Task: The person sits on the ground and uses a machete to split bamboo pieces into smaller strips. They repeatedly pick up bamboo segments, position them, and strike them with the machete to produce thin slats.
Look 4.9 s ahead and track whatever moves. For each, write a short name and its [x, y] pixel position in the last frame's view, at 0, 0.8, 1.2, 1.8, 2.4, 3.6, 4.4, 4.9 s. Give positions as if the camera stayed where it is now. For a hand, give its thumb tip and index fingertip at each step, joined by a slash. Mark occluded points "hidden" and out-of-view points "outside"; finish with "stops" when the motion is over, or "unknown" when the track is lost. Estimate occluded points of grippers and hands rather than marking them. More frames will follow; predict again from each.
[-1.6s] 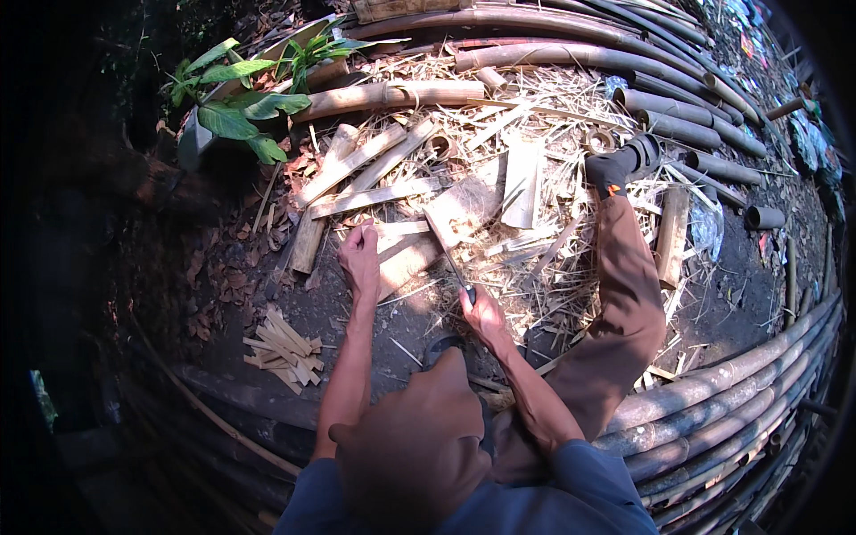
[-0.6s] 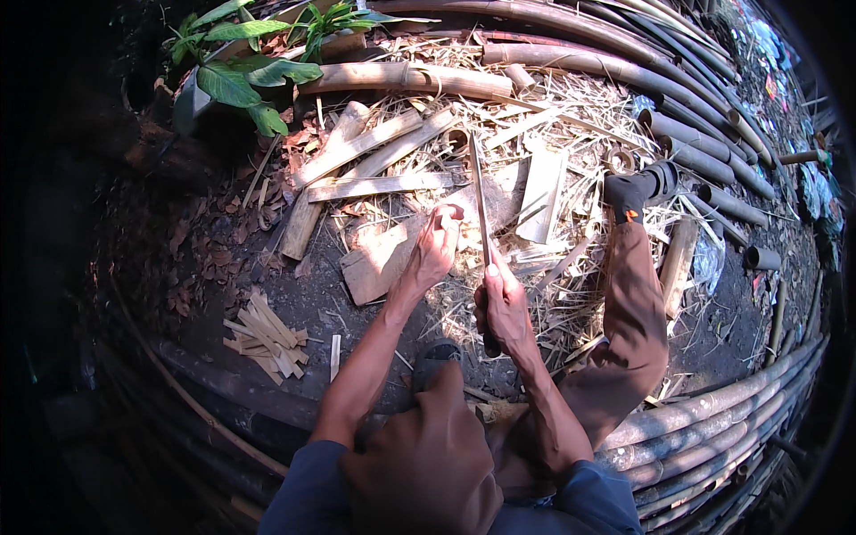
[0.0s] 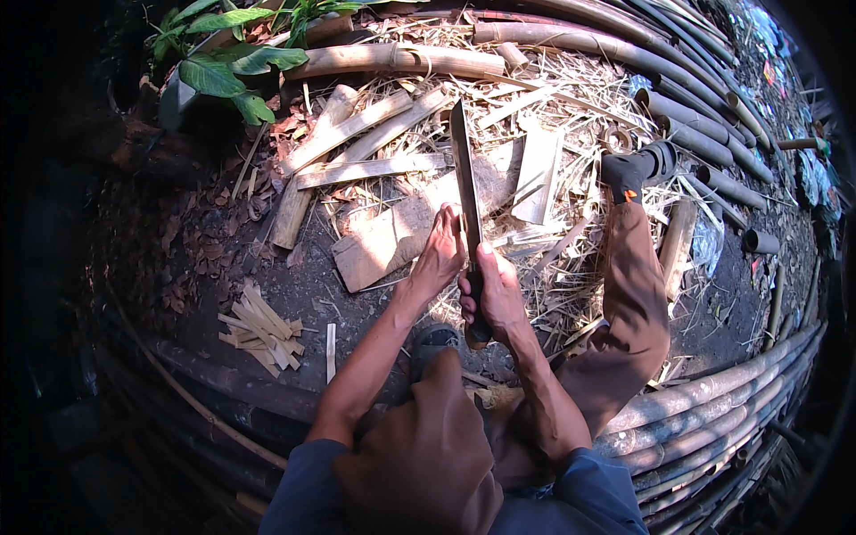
machete with black handle: [469, 214] [471, 212] [469, 202] [456, 197] [435, 194] [430, 227] [438, 229] [414, 219]
thin pale bamboo slat: [457, 218] [462, 218] [464, 216] [443, 222] [384, 230] [430, 222] [421, 217] [415, 219]
left hand: [466, 231]/[451, 204] [468, 239]/[456, 201] [472, 235]/[468, 203] [442, 249]/[429, 215] [382, 237]/[402, 246] [393, 209]/[402, 218] [391, 194]/[393, 205] [396, 202]/[398, 213]
right hand: [481, 245]/[463, 261] [482, 247]/[465, 260] [474, 247]/[468, 224] [466, 249]/[467, 222] [450, 256]/[464, 231] [435, 275]/[438, 278] [441, 263]/[443, 270] [448, 266]/[448, 272]

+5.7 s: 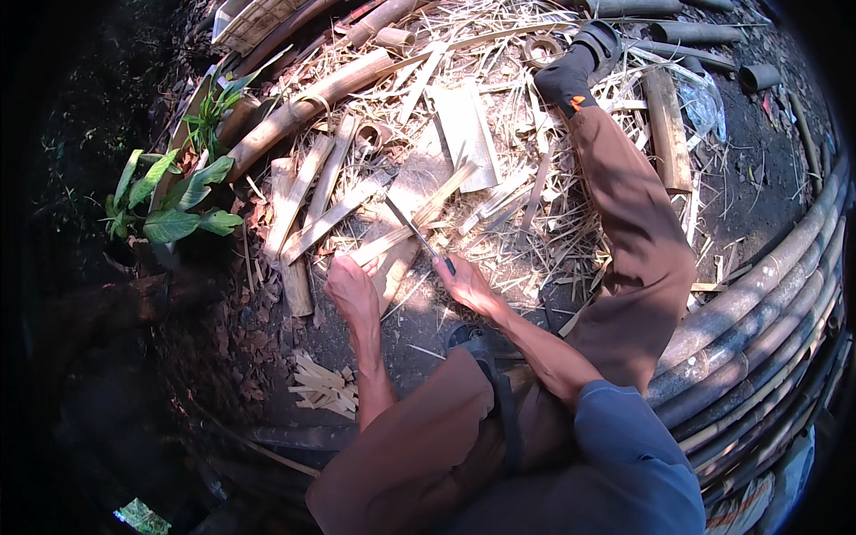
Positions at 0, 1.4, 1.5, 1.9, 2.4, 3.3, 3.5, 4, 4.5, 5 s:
machete with black handle: [419, 234] [436, 255] [436, 254] [425, 251] [407, 219] [439, 230] [408, 256] [464, 185] [472, 287] [487, 302]
thin pale bamboo slat: [374, 247] [369, 253] [375, 251] [374, 249] [383, 238] [359, 214] [372, 304] [318, 367] [304, 388] hidden
wide half-round bamboo segment: [467, 138] [467, 138] [467, 138] [467, 138] [467, 138] [467, 138] [467, 138] [467, 138] [467, 138] [472, 121]
left hand: [346, 254]/[361, 259] [347, 252]/[360, 262] [350, 252]/[362, 261] [369, 246]/[367, 250] [393, 223]/[382, 214] [382, 226]/[386, 220] [400, 290]/[404, 273] [358, 371]/[342, 368] [383, 295]/[374, 286] [503, 149]/[491, 142]
right hand: [438, 263]/[449, 271] [459, 292]/[469, 295] [455, 294]/[464, 291] [452, 292]/[460, 292] [457, 283]/[467, 288] [466, 281]/[480, 274] [464, 283]/[476, 269] [503, 247]/[515, 248] [487, 321]/[508, 320] [492, 325]/[510, 315]

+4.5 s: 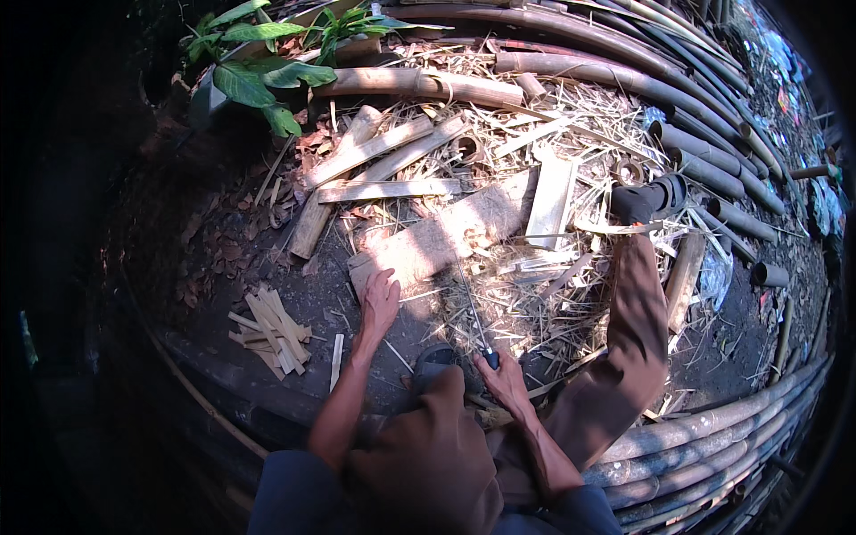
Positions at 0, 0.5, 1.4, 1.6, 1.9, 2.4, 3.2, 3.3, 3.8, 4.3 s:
machete with black handle: [477, 321] [473, 341] [492, 277] [442, 278] [446, 285] [464, 319] [507, 272] [521, 256] [474, 199] [477, 214]
wide half-round bamboo segment: [551, 203] [552, 192] [418, 265] [388, 235] [422, 236] [449, 252] [438, 212] [439, 212] [461, 225] [464, 228]
left hand: [392, 283]/[388, 271] [561, 228]/[554, 217] [410, 244]/[423, 245] [370, 209]/[401, 226] [421, 231]/[422, 210] [481, 295]/[490, 266] [444, 218]/[441, 214] [439, 215]/[433, 215] [469, 239]/[468, 225] [472, 241]/[469, 233]
right hand: [477, 356]/[490, 365] [468, 362]/[484, 362] [489, 322]/[495, 331] [453, 327]/[468, 327] [449, 328]/[463, 325] [458, 329]/[472, 326] [502, 320]/[510, 309] [511, 314]/[518, 298] [490, 260]/[487, 242] [487, 260]/[480, 249]

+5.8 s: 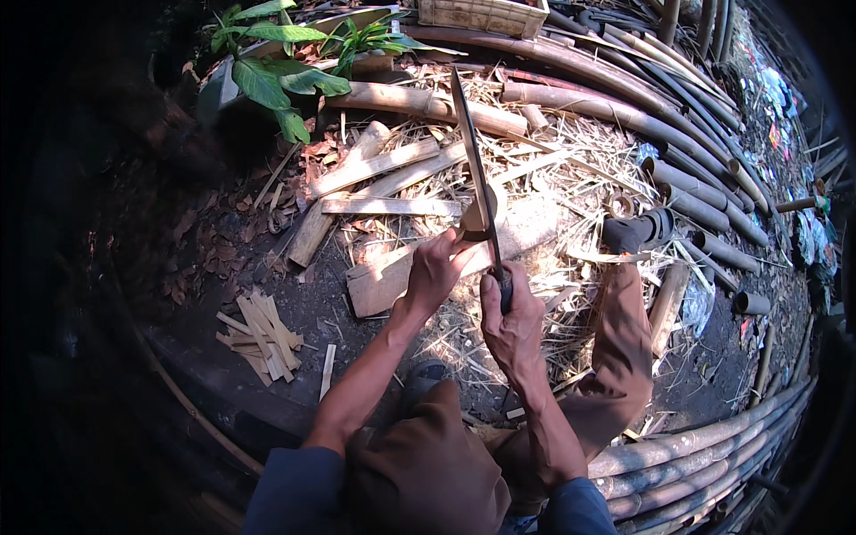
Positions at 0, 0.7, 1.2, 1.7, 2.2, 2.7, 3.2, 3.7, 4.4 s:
machete with black handle: [480, 187] [464, 210] [463, 213] [468, 201] [455, 225] [480, 278] [523, 252] [432, 256] [455, 282]
wide half-round bamboo segment: [483, 218] [464, 225] [462, 226] [477, 211] [461, 216] [457, 226] [525, 220] stops
narrow split bamboo piece: hidden hidden hidden hidden hidden [445, 231] [435, 233] [433, 263] [418, 247]
left hand: [461, 259]/[454, 242] [459, 271]/[437, 237] [451, 283]/[439, 254] [392, 336]/[388, 321] [459, 247]/[460, 228] [442, 228]/[443, 217] [396, 218]/[392, 207] [411, 258]/[407, 245] [388, 225]/[391, 221]
right hand: [482, 279]/[488, 274] [469, 270]/[478, 265] [483, 288]/[492, 274] [486, 276]/[497, 270] [462, 270]/[471, 270] [488, 315]/[496, 306] [505, 294]/[510, 299] [445, 315]/[446, 311] [460, 314]/[461, 324]

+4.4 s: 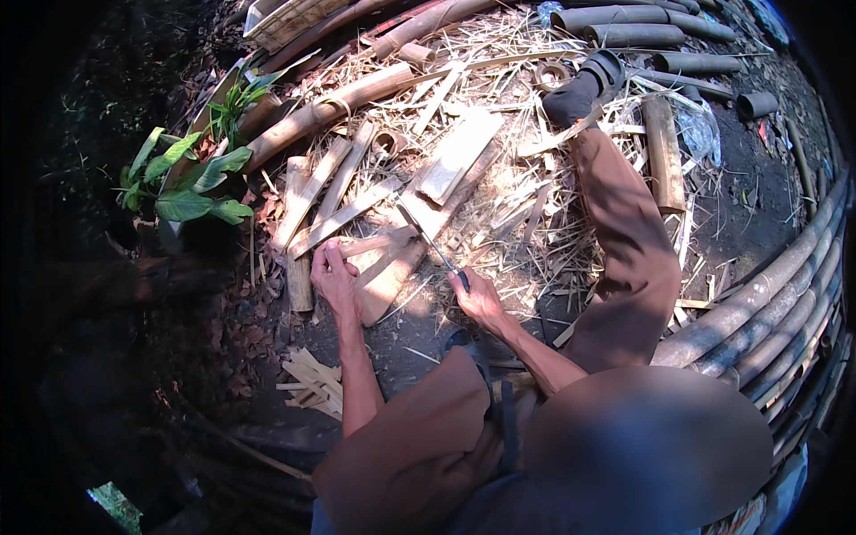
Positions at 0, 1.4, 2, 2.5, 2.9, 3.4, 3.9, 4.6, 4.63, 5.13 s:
machete with black handle: [435, 249] [405, 254] [439, 203] [397, 266] [390, 271] [383, 163] [452, 230] [363, 267] [363, 267] [421, 248]
narrow split bamboo piece: [372, 243] [377, 255] [363, 227] [392, 266] [389, 304] [337, 289] [377, 247] [375, 259] [375, 260] [372, 243]
left hand: [333, 244]/[337, 237] [348, 239]/[351, 246] [374, 224]/[375, 225] [410, 307]/[410, 289] [377, 311]/[393, 298] [349, 283]/[340, 270] [345, 255]/[337, 245] [336, 268]/[363, 277] [336, 269]/[363, 277] [340, 246]/[364, 255]
right hand: [453, 276]/[464, 282] [447, 284]/[459, 283] [477, 255]/[481, 232] [462, 253]/[464, 241] [456, 270]/[469, 267] [406, 224]/[412, 209] [467, 284]/[477, 266] [399, 304]/[408, 290] [401, 304]/[410, 290] [440, 281]/[451, 286]

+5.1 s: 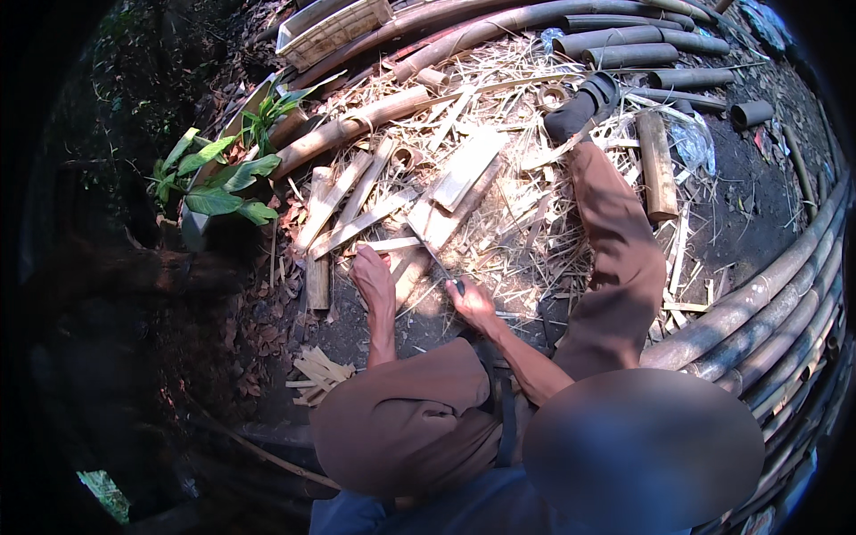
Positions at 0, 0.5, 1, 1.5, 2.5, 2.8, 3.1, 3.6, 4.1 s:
machete with black handle: [432, 254] [378, 253] [378, 236] [392, 240] [427, 253] [428, 254] [428, 249] [401, 261] [394, 276]
narrow split bamboo piece: [388, 245] [393, 249] [386, 250] [380, 254] [386, 247] [385, 252] [386, 254] [399, 302] [397, 314]
left hand: [359, 245]/[380, 257] [358, 251]/[374, 260] [351, 252]/[368, 258] [343, 259]/[356, 261] [350, 252]/[368, 243] [350, 256]/[373, 247] [391, 248]/[381, 236] [407, 297]/[407, 281] [407, 308]/[405, 288]
right hand: [449, 284]/[458, 290] [408, 285]/[418, 284] [416, 282]/[423, 276] [424, 278]/[431, 275] [438, 276]/[451, 285] [443, 279]/[454, 281] [443, 277]/[457, 277] [457, 262]/[460, 248] [454, 279]/[458, 264]

